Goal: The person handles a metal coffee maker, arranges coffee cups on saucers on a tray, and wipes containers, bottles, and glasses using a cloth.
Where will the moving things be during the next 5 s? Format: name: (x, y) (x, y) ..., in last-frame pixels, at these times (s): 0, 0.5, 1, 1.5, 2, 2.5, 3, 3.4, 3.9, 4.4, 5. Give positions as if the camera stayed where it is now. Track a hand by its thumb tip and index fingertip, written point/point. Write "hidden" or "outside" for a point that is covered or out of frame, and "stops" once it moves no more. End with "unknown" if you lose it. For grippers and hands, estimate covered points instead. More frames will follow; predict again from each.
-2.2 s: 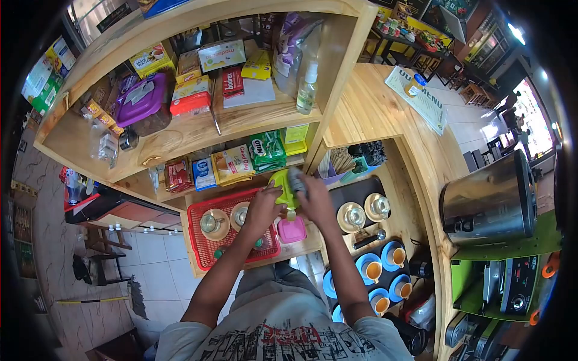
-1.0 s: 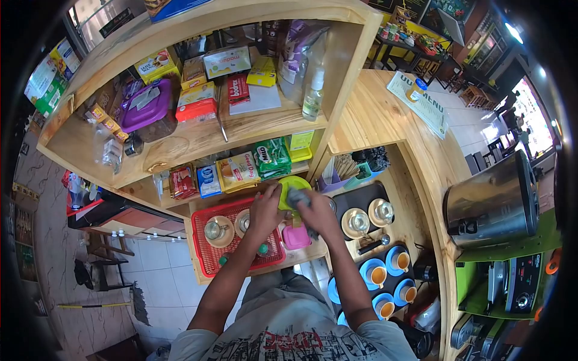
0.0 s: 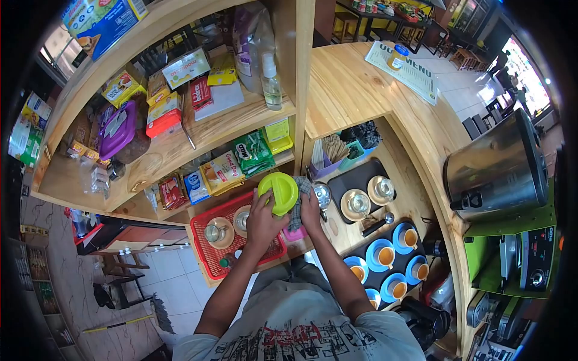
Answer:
plastic pitcher with lime green lid: (278, 195) (277, 197) (274, 194) (275, 195) (279, 198) (285, 195) (288, 191) (288, 188) (286, 195) (286, 195) (289, 191)
grey checked cloth: (300, 199) (300, 203) (295, 207) (295, 210) (299, 189) (303, 188) (261, 193) (262, 202) (267, 213) stops
left hand: (286, 216)/(274, 195) (284, 218)/(274, 197) (281, 215)/(273, 193) (279, 217)/(273, 194) (279, 221)/(275, 196) (283, 218)/(280, 194) (274, 215)/(256, 190) (259, 201)/(250, 189) (265, 198)/(270, 189) (266, 197)/(270, 188) (261, 206)/(262, 190)
right hand: (302, 193)/(301, 184) (303, 199)/(300, 194) (297, 205)/(299, 198) (300, 205)/(298, 196) (302, 184)/(297, 176) (301, 204)/(303, 188) (266, 201)/(261, 182) (271, 191)/(268, 186) (273, 192)/(271, 186) (271, 194)/(270, 189) (264, 215)/(265, 183)

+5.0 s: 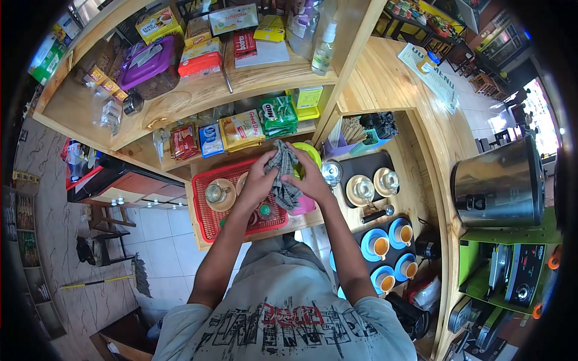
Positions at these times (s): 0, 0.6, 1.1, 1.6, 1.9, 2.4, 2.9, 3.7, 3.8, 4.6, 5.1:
grey checked cloth: (284, 174) (316, 181) (312, 178) (289, 213) (281, 210) (282, 216) (281, 220) (249, 236) (242, 238) (206, 244) (195, 226)
left hand: (277, 169)/(281, 153) (300, 186)/(301, 162) (300, 186)/(302, 162) (262, 225)/(255, 199) (244, 210)/(243, 193) (268, 227)/(267, 203) (267, 229)/(264, 204) (216, 242)/(215, 239) (215, 243)/(214, 240) (197, 243)/(196, 237) (191, 227)/(192, 219)
right hand: (280, 177)/(287, 146) (315, 185)/(328, 170) (311, 184)/(324, 170) (288, 221)/(298, 202) (279, 218)/(285, 201) (279, 227)/(283, 210) (277, 233)/(283, 216) (243, 245)/(252, 231) (236, 248)/(244, 233) (205, 254)/(207, 237) (194, 236)/(196, 219)

